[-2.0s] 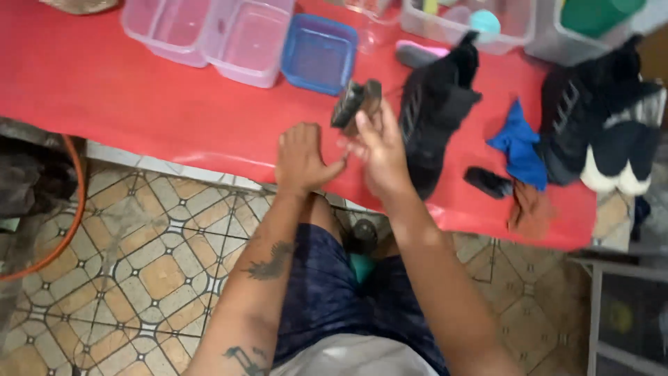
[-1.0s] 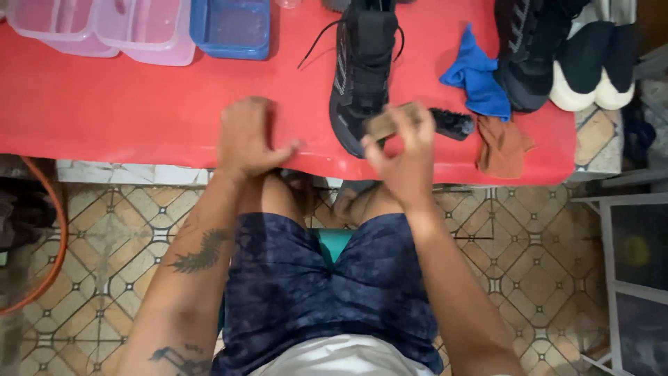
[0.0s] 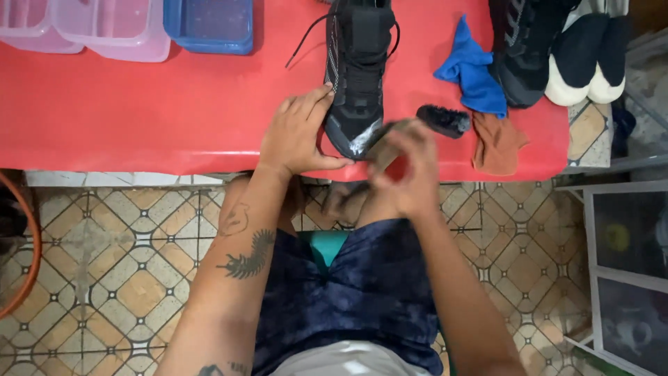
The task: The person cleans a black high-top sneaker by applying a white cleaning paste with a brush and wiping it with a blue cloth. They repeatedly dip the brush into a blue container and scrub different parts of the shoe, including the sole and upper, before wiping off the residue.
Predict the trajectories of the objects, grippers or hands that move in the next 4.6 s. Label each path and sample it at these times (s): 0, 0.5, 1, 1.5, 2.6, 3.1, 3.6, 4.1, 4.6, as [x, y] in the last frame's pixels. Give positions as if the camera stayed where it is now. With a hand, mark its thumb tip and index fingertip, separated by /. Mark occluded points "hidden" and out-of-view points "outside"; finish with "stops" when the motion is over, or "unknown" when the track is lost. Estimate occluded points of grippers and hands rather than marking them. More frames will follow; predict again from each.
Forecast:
wooden scrub brush: [388, 144] [381, 140] [369, 132] [353, 136] [347, 134] [371, 123] [377, 110] [396, 111] [383, 123]
right hand: [365, 174]/[384, 137] [360, 172]/[377, 133] [353, 158]/[365, 123] [335, 152]/[350, 123] [331, 150]/[352, 121] [353, 134]/[384, 111] [346, 123]/[376, 103] [366, 130]/[383, 106] [380, 148]/[384, 112]

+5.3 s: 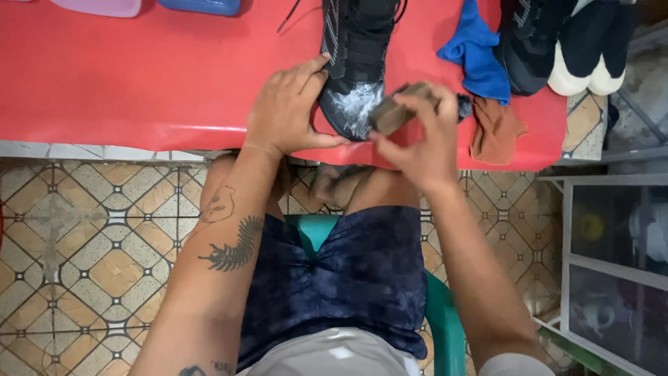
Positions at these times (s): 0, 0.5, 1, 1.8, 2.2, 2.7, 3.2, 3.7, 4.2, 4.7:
wooden scrub brush: [395, 111] [390, 116] [366, 135] [395, 116] [407, 89] [374, 117] [318, 120] [325, 108] [329, 95] [318, 95]
black high-top sneaker: [356, 59] [355, 62] [355, 59] [358, 57] [358, 57] [355, 48] [361, 7] [358, 6] [360, 12] [360, 14]
left hand: [347, 147]/[325, 76] [345, 146]/[324, 76] [341, 143]/[325, 75] [348, 145]/[326, 76] [348, 143]/[330, 69] [340, 137]/[322, 65] [314, 76]/[319, 37] [301, 76]/[322, 40] [300, 77]/[326, 45] [305, 80]/[327, 40]
right hand: [369, 143]/[385, 104] [364, 140]/[388, 111] [351, 154]/[382, 125] [393, 151]/[399, 112] [403, 130]/[409, 95] [372, 157]/[373, 93] [335, 135]/[288, 99] [349, 133]/[301, 90] [356, 128]/[316, 88] [337, 132]/[307, 108]

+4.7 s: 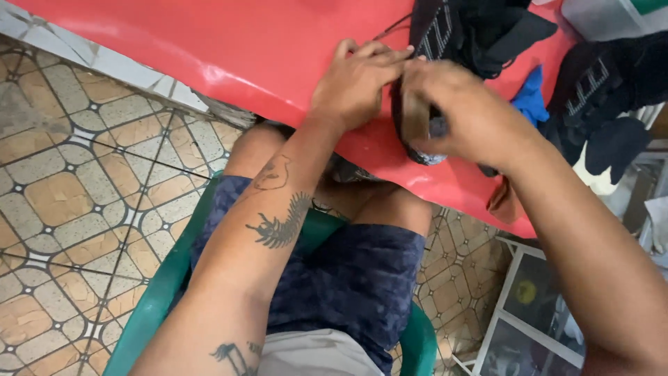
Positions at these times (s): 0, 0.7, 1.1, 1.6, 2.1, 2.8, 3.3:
wooden scrub brush: [414, 113] [406, 133] [417, 86] [422, 163] [509, 105] stops
black high-top sneaker: [459, 47] [462, 48] [466, 41] [454, 59] [453, 72] [454, 66] [454, 66]
blue cloth: [531, 98] [531, 98] [531, 98] [531, 98] [531, 98] [540, 111] [602, 109]
left hand: [381, 86]/[422, 58] [382, 88]/[418, 51] [373, 79]/[402, 32] [369, 87]/[412, 46] [386, 93]/[420, 55] [395, 93]/[422, 57] [403, 96]/[424, 58]
right hand: [414, 154]/[399, 121] [413, 157]/[400, 121] [415, 130]/[409, 82] [432, 195]/[427, 134] [500, 107]/[516, 92] [547, 124]/[550, 110] [605, 132]/[608, 120]

